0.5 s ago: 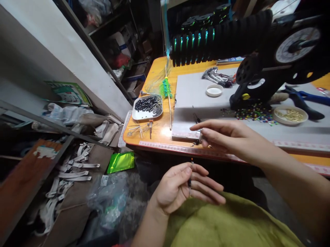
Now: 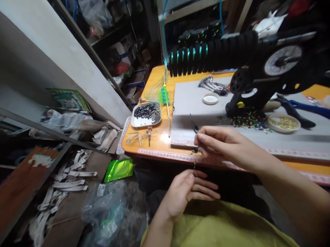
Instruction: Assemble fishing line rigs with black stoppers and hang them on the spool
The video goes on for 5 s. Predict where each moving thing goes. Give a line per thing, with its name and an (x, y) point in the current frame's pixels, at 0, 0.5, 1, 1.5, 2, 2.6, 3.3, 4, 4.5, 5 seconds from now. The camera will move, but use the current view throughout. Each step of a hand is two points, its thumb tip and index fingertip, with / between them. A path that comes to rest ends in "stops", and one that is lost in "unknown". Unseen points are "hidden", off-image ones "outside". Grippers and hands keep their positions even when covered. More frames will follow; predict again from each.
fishing line rig with black stoppers: (194, 170) (196, 127) (194, 120) (189, 127) (185, 132) (187, 151) (191, 180) (192, 148) (190, 150) (188, 169)
left hand: (195, 172)/(205, 179) (194, 173)/(200, 174) (179, 151)/(183, 152) (175, 120)/(177, 116) (178, 126)/(187, 130) (184, 147)/(196, 160) (185, 172)/(199, 192) (185, 147)/(200, 142) (188, 146)/(197, 158) (185, 160)/(196, 175)
right hand: (195, 137)/(202, 151) (189, 101)/(183, 90) (184, 89)/(186, 98) (183, 114)/(186, 124) (182, 119)/(189, 129) (183, 121)/(184, 136) (188, 124)/(197, 138) (190, 127)/(180, 137) (187, 115)/(201, 135) (185, 116)/(201, 133)

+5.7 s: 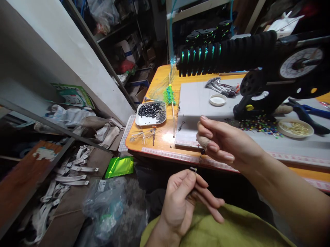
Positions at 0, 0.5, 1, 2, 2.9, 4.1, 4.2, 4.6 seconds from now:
fishing line rig with black stoppers: (195, 172) (199, 174) (193, 154) (202, 160) (203, 139) (197, 171) stops
left hand: (189, 170)/(203, 188) (193, 176)/(207, 194) (190, 164)/(188, 157) (201, 163)/(205, 173) (206, 170)/(198, 147) (193, 166)/(221, 196) (193, 170)/(222, 202) (188, 174)/(224, 203)
right hand: (197, 117)/(210, 137) (200, 116)/(212, 136) (193, 125)/(188, 135) (196, 115)/(205, 131) (184, 102)/(181, 91) (191, 113)/(201, 129) (193, 113)/(202, 130) (195, 114)/(203, 130)

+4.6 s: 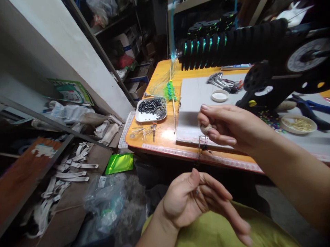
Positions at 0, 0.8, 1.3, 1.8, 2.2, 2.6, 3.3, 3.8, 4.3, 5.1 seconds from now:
fishing line rig with black stoppers: (199, 168) (202, 139) (203, 143) (199, 158) (195, 164) (196, 166) (198, 171) (198, 148) (200, 134) (202, 162)
left hand: (190, 170)/(226, 198) (198, 132)/(204, 147) (201, 135)/(204, 151) (194, 155)/(206, 173) (189, 161)/(203, 182) (189, 165)/(203, 186) (191, 170)/(206, 192) (183, 145)/(181, 137) (202, 127)/(197, 136) (200, 153)/(203, 163)
right hand: (198, 109)/(206, 125) (200, 113)/(190, 123) (198, 111)/(201, 128) (195, 106)/(211, 127) (196, 109)/(209, 129) (196, 110)/(209, 130) (198, 109)/(209, 130) (188, 122)/(179, 129) (198, 106)/(199, 119) (200, 101)/(209, 114)

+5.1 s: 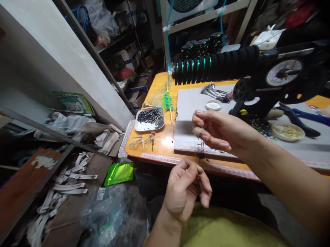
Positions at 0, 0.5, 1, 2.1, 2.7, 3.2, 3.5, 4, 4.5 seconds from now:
fishing line rig with black stoppers: (197, 172) (197, 159) (200, 151) (189, 159) (192, 165) (188, 157) (185, 155) (181, 147) (184, 160)
left hand: (195, 162)/(199, 173) (194, 156)/(193, 165) (196, 157)/(201, 152) (189, 133)/(197, 148) (186, 153)/(203, 171) (181, 126)/(192, 127) (184, 123)/(193, 133) (177, 121)/(191, 135) (182, 134)/(195, 153)
right hand: (192, 113)/(201, 125) (192, 114)/(203, 127) (175, 111)/(173, 98) (179, 117)/(186, 131) (183, 119)/(191, 132) (183, 121)/(177, 131) (182, 118)/(178, 131) (179, 108)/(168, 117) (176, 105)/(190, 122)

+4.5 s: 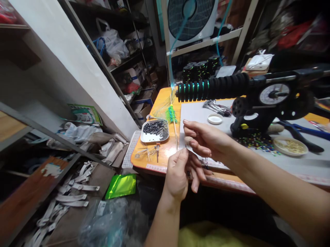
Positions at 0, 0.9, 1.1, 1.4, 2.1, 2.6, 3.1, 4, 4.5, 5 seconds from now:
fishing line rig with black stoppers: (189, 172) (190, 180) (189, 179) (191, 182) (188, 174) (188, 180) (187, 182) (188, 182) (188, 184) (193, 186)
left hand: (186, 146)/(199, 165) (186, 163)/(205, 179) (187, 165)/(205, 175) (188, 171)/(205, 187) (186, 176)/(192, 174) (183, 187)/(184, 180) (183, 190)/(186, 187) (184, 192)/(186, 189) (184, 192)/(187, 190) (188, 192)/(192, 190)
right hand: (180, 120)/(193, 135) (182, 124)/(194, 139) (183, 123)/(194, 139) (184, 132)/(189, 146) (186, 163)/(189, 169) (186, 165)/(185, 175) (186, 168)/(183, 176) (185, 169)/(181, 176) (186, 169)/(183, 176) (186, 151)/(187, 159)

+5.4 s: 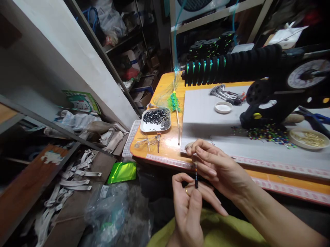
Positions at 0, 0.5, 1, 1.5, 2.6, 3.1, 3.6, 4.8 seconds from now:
fishing line rig with black stoppers: (196, 181) (194, 179) (196, 181) (195, 179) (197, 178) (187, 157) (189, 152) (192, 116)
black ribbed foam spool: (232, 66) (232, 66) (232, 66) (232, 66) (232, 66) (232, 66) (219, 69) (214, 72)
left hand: (192, 188)/(196, 186) (190, 186)/(192, 183) (192, 188)/(196, 185) (191, 186)/(195, 184) (193, 187)/(196, 183) (186, 162)/(182, 160) (171, 145)/(164, 141) (207, 79)/(206, 90)
right hand: (195, 148)/(195, 154) (193, 153)/(188, 158) (193, 149)/(192, 157) (194, 150)/(187, 156) (194, 150)/(191, 161) (284, 24)/(265, 35) (237, 48)/(233, 55) (212, 60)/(217, 73)

